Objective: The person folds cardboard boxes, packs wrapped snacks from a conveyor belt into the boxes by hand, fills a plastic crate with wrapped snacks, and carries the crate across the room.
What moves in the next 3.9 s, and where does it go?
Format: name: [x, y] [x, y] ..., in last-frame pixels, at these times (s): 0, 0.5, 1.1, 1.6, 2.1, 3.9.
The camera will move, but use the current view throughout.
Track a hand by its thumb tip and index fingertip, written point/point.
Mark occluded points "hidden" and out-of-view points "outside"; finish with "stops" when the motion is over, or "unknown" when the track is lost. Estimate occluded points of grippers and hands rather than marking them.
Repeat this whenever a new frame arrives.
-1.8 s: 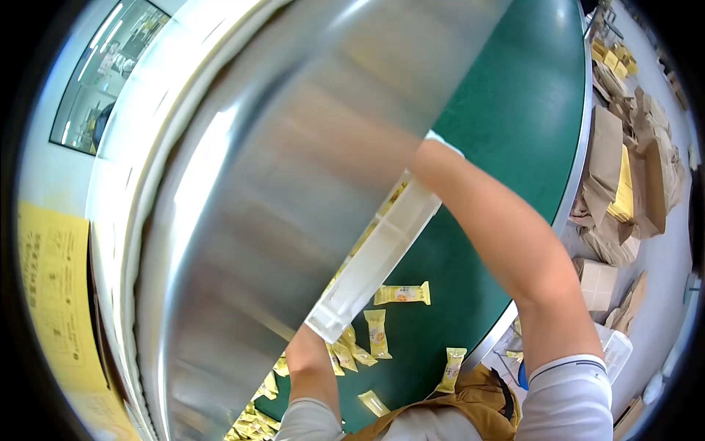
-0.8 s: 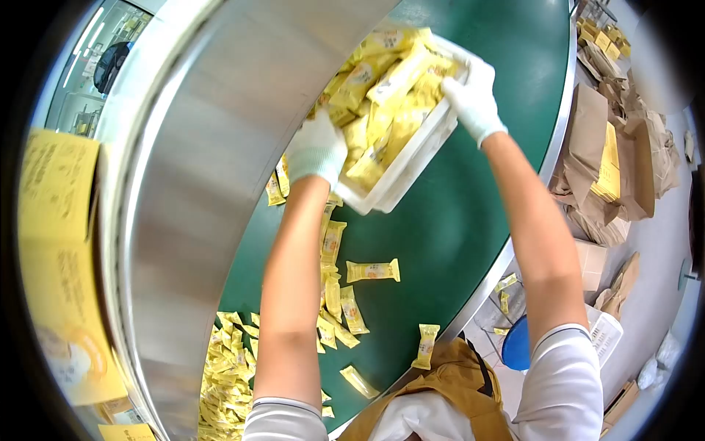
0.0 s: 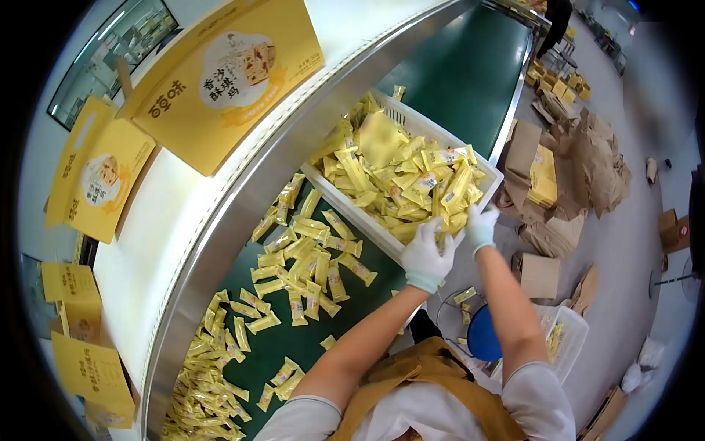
white plastic crate full of yellow snacks: [397, 174] [404, 166] [407, 162] [446, 189] [465, 199] [656, 256]
left hand: [448, 235]/[438, 219] [435, 304]/[440, 291] [280, 186]/[269, 184] [329, 162]/[329, 176] [362, 156]/[352, 163] [638, 209]/[632, 201]
right hand: [470, 203]/[487, 203] [475, 187]/[476, 187] [475, 190]/[482, 189] [513, 217]/[517, 216] [529, 217]/[528, 218] [658, 310]/[656, 309]

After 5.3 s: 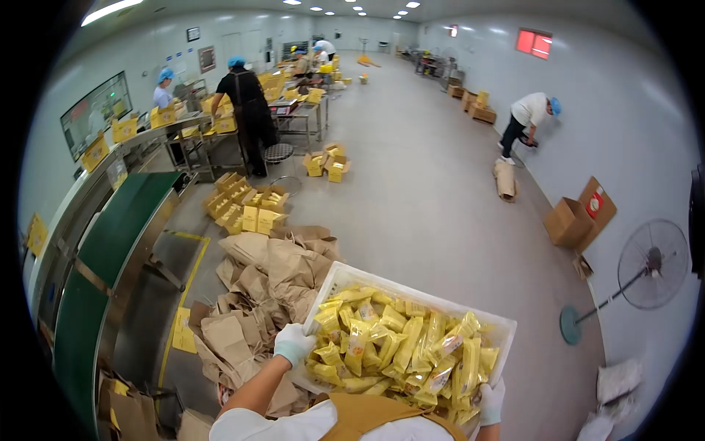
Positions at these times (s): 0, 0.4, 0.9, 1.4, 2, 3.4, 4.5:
white plastic crate full of yellow snacks: [402, 347] [414, 271] [422, 184] [402, 139] [384, 109] [325, 89] [306, 97]
left hand: [314, 339]/[309, 337] [348, 280]/[339, 288] [379, 169]/[371, 175] [373, 135]/[368, 142] [360, 102]/[357, 107] [319, 82]/[318, 85] [323, 95]/[323, 101]
right hand: [486, 389]/[486, 377] [491, 257]/[486, 250] [478, 181]/[474, 177] [441, 123]/[439, 122] [414, 99]/[412, 98] [334, 75]/[333, 76] [319, 81]/[319, 83]

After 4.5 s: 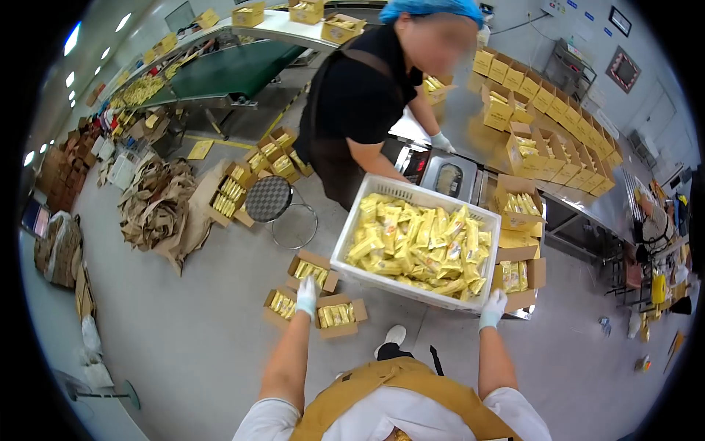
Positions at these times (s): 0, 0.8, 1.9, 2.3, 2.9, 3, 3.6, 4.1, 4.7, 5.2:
left hand: [314, 282]/[313, 279] outside [161, 367]/[166, 370] [120, 329]/[124, 330] [110, 301]/[114, 304] [108, 299]/[111, 302] [94, 260]/[97, 263] [94, 232]/[95, 236] [105, 201]/[106, 204] [105, 180]/[107, 181]
right hand: [495, 291]/[498, 291] [295, 365]/[302, 360] [152, 295]/[159, 293] [181, 267]/[185, 266] [91, 247]/[94, 247] [98, 248]/[101, 247] [98, 221]/[101, 221] [109, 206]/[111, 207] [114, 165]/[116, 166] [116, 153]/[118, 154]

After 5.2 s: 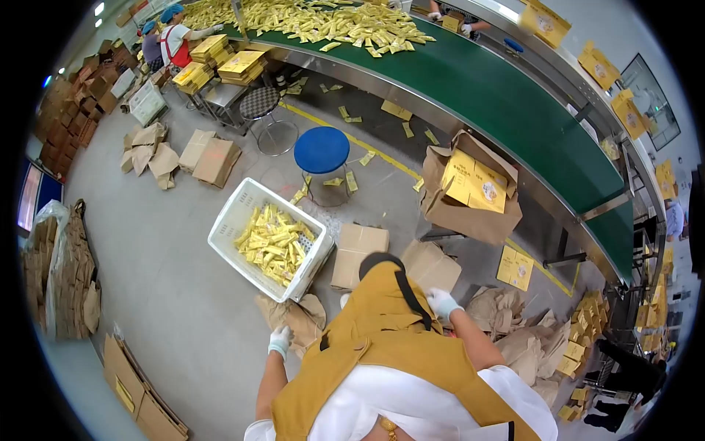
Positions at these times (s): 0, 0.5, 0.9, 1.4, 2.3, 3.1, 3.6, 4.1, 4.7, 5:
heap of yellow wrapped snacks: [352, 25] [352, 25] [352, 25] [352, 25] [352, 25] [327, 34] [287, 32] [290, 18] [297, 23] [297, 23]
left hand: [289, 330]/[290, 326] [306, 282]/[304, 285] [331, 144]/[327, 147] [318, 191]/[315, 201] [311, 52]/[310, 55] [340, 43]/[347, 41] [323, 27]/[327, 26] [292, 28]/[298, 24] [281, 32]/[284, 27] [261, 81]/[260, 84]
right hand: [426, 296]/[428, 295] [421, 176]/[419, 176] [417, 113]/[417, 116] [396, 93]/[396, 95] [327, 48]/[326, 47] [371, 47]/[379, 43] [338, 35]/[343, 33] [300, 39]/[314, 31] [298, 33]/[306, 25] [284, 48]/[285, 44]

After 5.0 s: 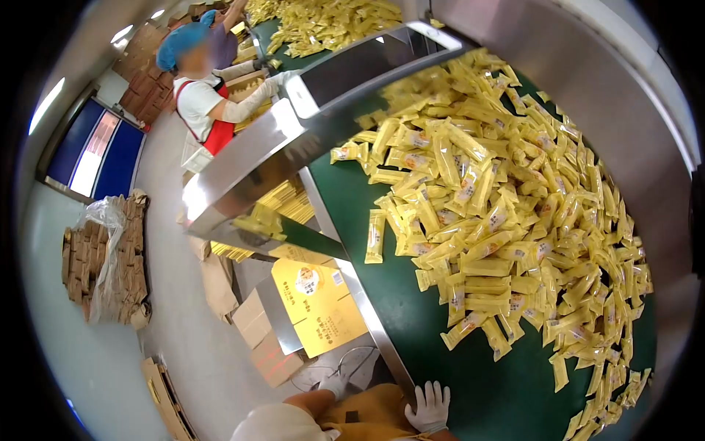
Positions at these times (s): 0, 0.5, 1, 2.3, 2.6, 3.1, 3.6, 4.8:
stack of flat yellow cardboard boxes: [319, 305] [319, 305] [319, 305] [324, 292] [323, 298] [310, 314] [380, 415] [376, 408]
left hand: [349, 391]/[348, 381] [357, 384]/[352, 381] [361, 363]/[352, 362] [301, 246]/[293, 243] [299, 256]/[291, 254] [272, 270]/[288, 273] [343, 377]/[351, 363] [353, 379]/[354, 370]
right hand: [410, 406]/[419, 390] [412, 404]/[418, 390] [411, 404]/[419, 389] [332, 330]/[339, 327] [334, 334]/[334, 331] [313, 360]/[324, 346] outside outside/[405, 436]

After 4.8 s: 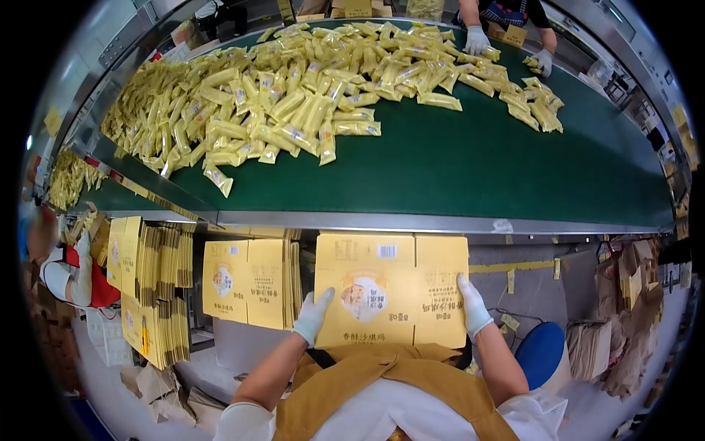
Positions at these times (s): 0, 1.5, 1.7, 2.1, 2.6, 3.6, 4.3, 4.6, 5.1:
heap of yellow wrapped snacks: [289, 108] [289, 108] [289, 108] [289, 108] [289, 108] [289, 108] [281, 115] [294, 117] [327, 111]
left hand: [330, 290]/[329, 293] [345, 237]/[333, 240] [332, 236]/[323, 239] [333, 236]/[323, 238] [392, 368]/[401, 363] [405, 367]/[408, 368] [222, 152]/[208, 154] [264, 121]/[251, 124] [330, 138]/[314, 119]
right hand: [460, 275]/[448, 276] [456, 240]/[450, 243] [450, 238]/[444, 237] [449, 239]/[444, 240] [444, 255]/[442, 257] [445, 258]/[443, 256] [480, 221]/[485, 222] [467, 201]/[476, 185] [468, 201]/[477, 186]

